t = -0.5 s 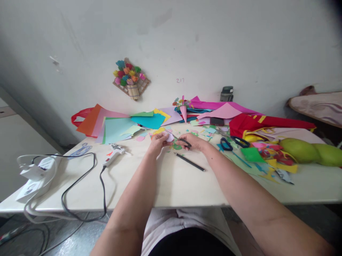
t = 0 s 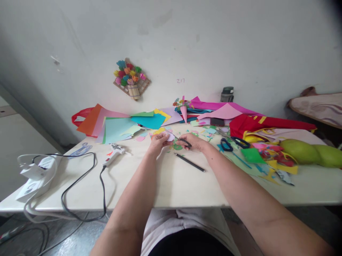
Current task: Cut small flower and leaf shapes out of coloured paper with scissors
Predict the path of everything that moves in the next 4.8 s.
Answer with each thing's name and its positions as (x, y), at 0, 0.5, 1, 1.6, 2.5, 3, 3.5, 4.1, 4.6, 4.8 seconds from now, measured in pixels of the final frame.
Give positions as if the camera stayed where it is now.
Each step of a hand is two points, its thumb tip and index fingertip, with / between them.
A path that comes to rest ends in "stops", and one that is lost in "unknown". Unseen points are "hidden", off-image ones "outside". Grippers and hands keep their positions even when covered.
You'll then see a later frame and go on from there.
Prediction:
right hand: (175, 145)/(181, 145) (176, 144)/(181, 145) (177, 143)/(181, 145) (177, 144)/(180, 146) (176, 144)/(181, 146) (176, 145)/(180, 146) (177, 144)/(181, 147) (179, 144)/(184, 146) (182, 144)/(185, 146) (179, 145)/(182, 147)

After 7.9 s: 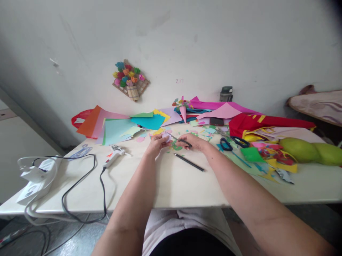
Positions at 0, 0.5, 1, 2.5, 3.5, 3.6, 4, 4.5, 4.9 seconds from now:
black-handled scissors: (181, 140) (181, 141) (181, 141) (180, 140) (180, 140) (180, 140) (181, 140) (182, 137) (183, 131)
right hand: (178, 145)/(181, 146) (179, 145)/(179, 147) (179, 145)/(180, 147) (182, 145)/(184, 146) (180, 144)/(181, 147) (180, 144)/(180, 147) (181, 144)/(181, 146) (177, 144)/(179, 142) (179, 139)/(179, 133)

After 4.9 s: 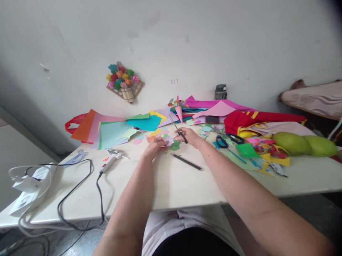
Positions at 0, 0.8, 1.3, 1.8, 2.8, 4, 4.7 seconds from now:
black-handled scissors: (179, 131) (177, 133) (178, 137) (176, 141) stops
small lilac paper piece: (167, 142) (167, 138) (164, 136) stops
left hand: (170, 142)/(166, 143) (169, 139)/(166, 140) (166, 136)/(163, 137) (165, 137)/(160, 139) stops
right hand: (175, 139)/(175, 133) (173, 140)/(173, 134) (172, 144)/(174, 141) (172, 146)/(175, 146) (172, 147)/(176, 147) (174, 146)/(177, 146) (175, 145)/(178, 146)

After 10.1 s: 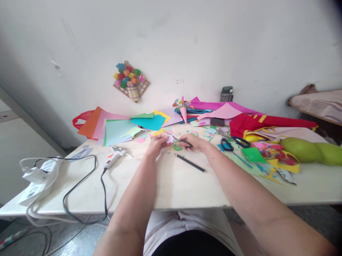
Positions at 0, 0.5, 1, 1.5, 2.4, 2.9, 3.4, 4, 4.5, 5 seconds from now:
black-handled scissors: (181, 141) (181, 141) (181, 141) (181, 141) (182, 134) (181, 134) (182, 131) (180, 138) stops
small lilac paper piece: (169, 139) (169, 139) (169, 140) (170, 139) (174, 143) (172, 137) (171, 140) (165, 133) stops
left hand: (170, 137)/(166, 139) (170, 137)/(167, 140) (170, 137)/(167, 140) (170, 137)/(166, 141) (176, 141)/(172, 142) (174, 137)/(171, 138) (175, 139)/(170, 142) (169, 133)/(166, 135) stops
right hand: (177, 145)/(181, 146) (177, 146)/(182, 147) (178, 146)/(181, 147) (179, 145)/(182, 147) (178, 141)/(177, 136) (177, 139)/(177, 133) (178, 137)/(178, 132) (174, 143)/(179, 144) (175, 145)/(180, 146) (175, 146)/(179, 146)

